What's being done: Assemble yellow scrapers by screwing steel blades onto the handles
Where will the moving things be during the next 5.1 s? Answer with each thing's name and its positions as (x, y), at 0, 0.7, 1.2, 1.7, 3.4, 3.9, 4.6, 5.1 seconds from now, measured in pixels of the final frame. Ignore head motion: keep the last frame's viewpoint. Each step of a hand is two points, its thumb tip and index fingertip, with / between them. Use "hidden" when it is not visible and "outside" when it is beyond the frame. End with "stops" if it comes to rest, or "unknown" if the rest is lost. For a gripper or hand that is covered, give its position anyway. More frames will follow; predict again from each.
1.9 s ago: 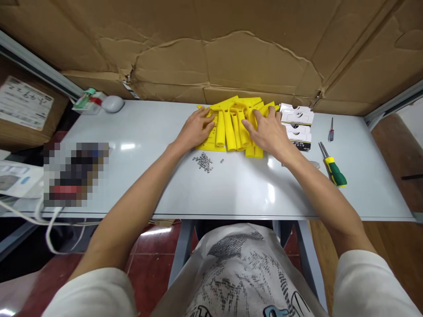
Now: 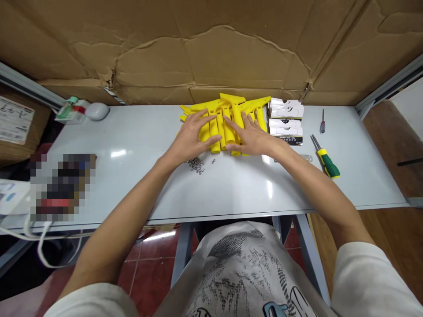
pile of yellow scraper handles: (229, 123) (234, 122) stops
small bunch of yellow scraper handles: (204, 126) (208, 123) (203, 109) (248, 106) (242, 117) stops
left hand: (221, 138)/(219, 117) (228, 120)/(219, 105) (217, 98)/(203, 89) (264, 107)/(251, 94) (194, 115)/(197, 109) (179, 112)/(186, 110) (219, 159)/(218, 157) (209, 158)/(208, 163)
right hand: (224, 148)/(226, 117) (225, 147)/(227, 115) (221, 147)/(228, 115) (246, 100)/(248, 91) (273, 89)/(273, 82) unknown

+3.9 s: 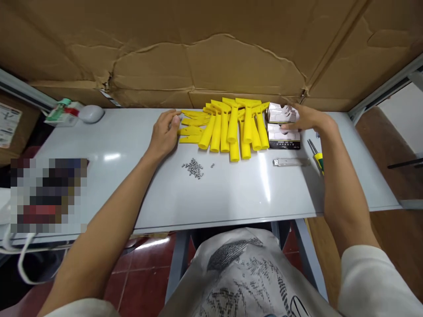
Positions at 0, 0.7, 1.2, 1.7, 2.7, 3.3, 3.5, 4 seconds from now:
yellow scraper handle: hidden hidden hidden hidden hidden (210, 123) (208, 122) (206, 97)
left hand: (179, 118)/(185, 116) (219, 165)/(218, 163) (209, 164)/(207, 169) (195, 175)/(204, 165) (200, 167)/(190, 143) (208, 130)/(207, 115) (210, 130)/(208, 112) (209, 113)/(209, 100)

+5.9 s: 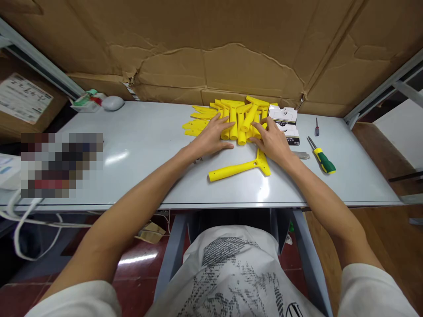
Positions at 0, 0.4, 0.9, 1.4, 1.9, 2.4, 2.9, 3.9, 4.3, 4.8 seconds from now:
steel blade: hidden hidden hidden hidden hidden (292, 154) (291, 152) (258, 145) (258, 148) (262, 157)
left hand: (237, 148)/(236, 124) (238, 149)/(236, 119) (242, 138)/(235, 120) (241, 139)/(235, 118) (198, 123)/(190, 116) (203, 163)/(197, 156) (238, 151)/(236, 153) (251, 151)/(237, 152) (255, 163)/(244, 162) (251, 160)/(247, 162)
right hand: (252, 136)/(250, 126) (256, 134)/(258, 120) (247, 138)/(247, 118) (274, 127)/(276, 111) (278, 124)/(274, 119) (289, 151)/(289, 148) (286, 153)/(296, 150) (264, 145)/(267, 148) (261, 150)/(270, 141) (264, 149)/(271, 146)

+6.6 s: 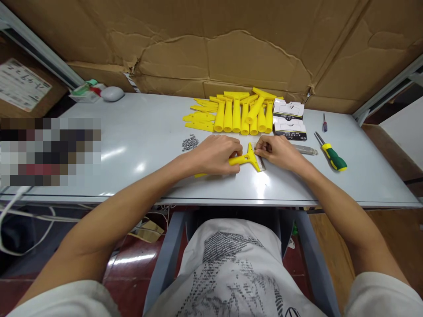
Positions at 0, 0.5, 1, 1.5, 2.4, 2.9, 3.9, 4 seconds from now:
flat yellow clamp plate: (200, 127) (200, 127) (200, 127) (200, 127) (190, 130) (232, 132) (254, 153) (254, 152)
left hand: (234, 165)/(232, 162) (235, 167)/(231, 166) (204, 123)/(203, 123) (202, 122)/(202, 118) (187, 125)/(189, 126) (236, 124)/(236, 126) (241, 160)/(249, 149) (241, 158)/(247, 149)
right hand: (257, 151)/(259, 152) (255, 152)/(258, 154) (257, 152)/(258, 153) (255, 150)/(259, 152) (262, 140)/(265, 143) (258, 126)/(253, 135) (249, 156)/(260, 148) (249, 155)/(260, 146)

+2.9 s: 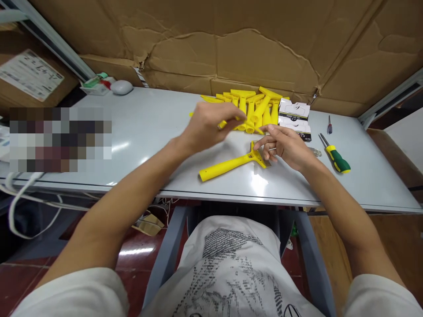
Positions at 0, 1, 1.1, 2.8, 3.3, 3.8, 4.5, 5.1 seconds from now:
yellow scraper handle: (233, 164) (234, 163) (234, 161) (232, 139) (230, 138) (231, 143) stops
steel blade: (263, 154) hidden hidden (261, 130) (260, 129) (263, 139) (259, 132) (258, 132)
flat yellow clamp plate: (243, 127) (260, 151) (260, 149) (252, 127) (242, 123) (248, 134) (245, 127) (248, 130)
left hand: (242, 121)/(242, 123) (244, 158)/(253, 148) (244, 156)/(251, 147) (260, 144)/(247, 124) (254, 141)/(247, 124) (254, 147)/(250, 133) (251, 144)/(245, 128) (257, 144)/(244, 131)
right hand: (265, 124)/(258, 133) (253, 154)/(264, 147) (253, 153)/(264, 144) (277, 117)/(278, 122) (288, 134)/(293, 107) unknown

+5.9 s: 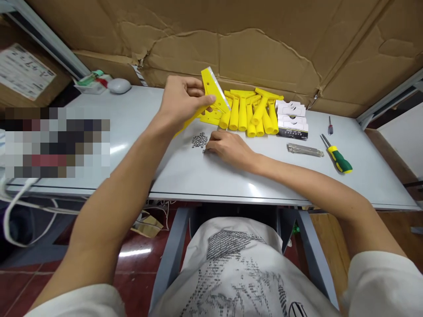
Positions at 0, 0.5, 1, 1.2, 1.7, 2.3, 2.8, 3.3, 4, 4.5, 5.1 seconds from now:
yellow scraper handle: (196, 111) (208, 120) (238, 150) (237, 151) (236, 147) (234, 147) (200, 115) (193, 111) (199, 117) (231, 163) (230, 162)
steel blade: (219, 88) (234, 102) (266, 143) (267, 143) (266, 140) (263, 135) (228, 87) (214, 85) (223, 95) (263, 132) (263, 131)
flat yellow clamp plate: (214, 92) (228, 104) (260, 144) (261, 144) (259, 140) (257, 138) (221, 90) (209, 88) (217, 97) (258, 139) (257, 140)
small metal screw: (206, 148) (243, 144) hidden hidden hidden (254, 132) (214, 82) (203, 82) (211, 89) hidden hidden
small metal screw: hidden (236, 149) (236, 149) (236, 149) (236, 149) (236, 149) (236, 149) (229, 144) (220, 137) (255, 137) (254, 140)
left hand: (228, 98)/(212, 95) (234, 115)/(224, 108) (263, 154)/(253, 141) (265, 153)/(252, 141) (258, 150)/(249, 139) (263, 143)/(250, 133) (236, 99)/(223, 89) (225, 91)/(207, 86) (234, 100)/(211, 93) (270, 150)/(248, 137) (271, 150)/(249, 140)
right hand: (210, 147)/(208, 152) (245, 142)/(242, 147) (268, 131)/(261, 132) (262, 135)/(259, 134) (264, 123)/(258, 136) (255, 136)/(259, 136) (248, 137)/(254, 136) (213, 144)/(210, 146) (221, 135)/(218, 139) (258, 135)/(253, 139) (254, 137)/(257, 141)

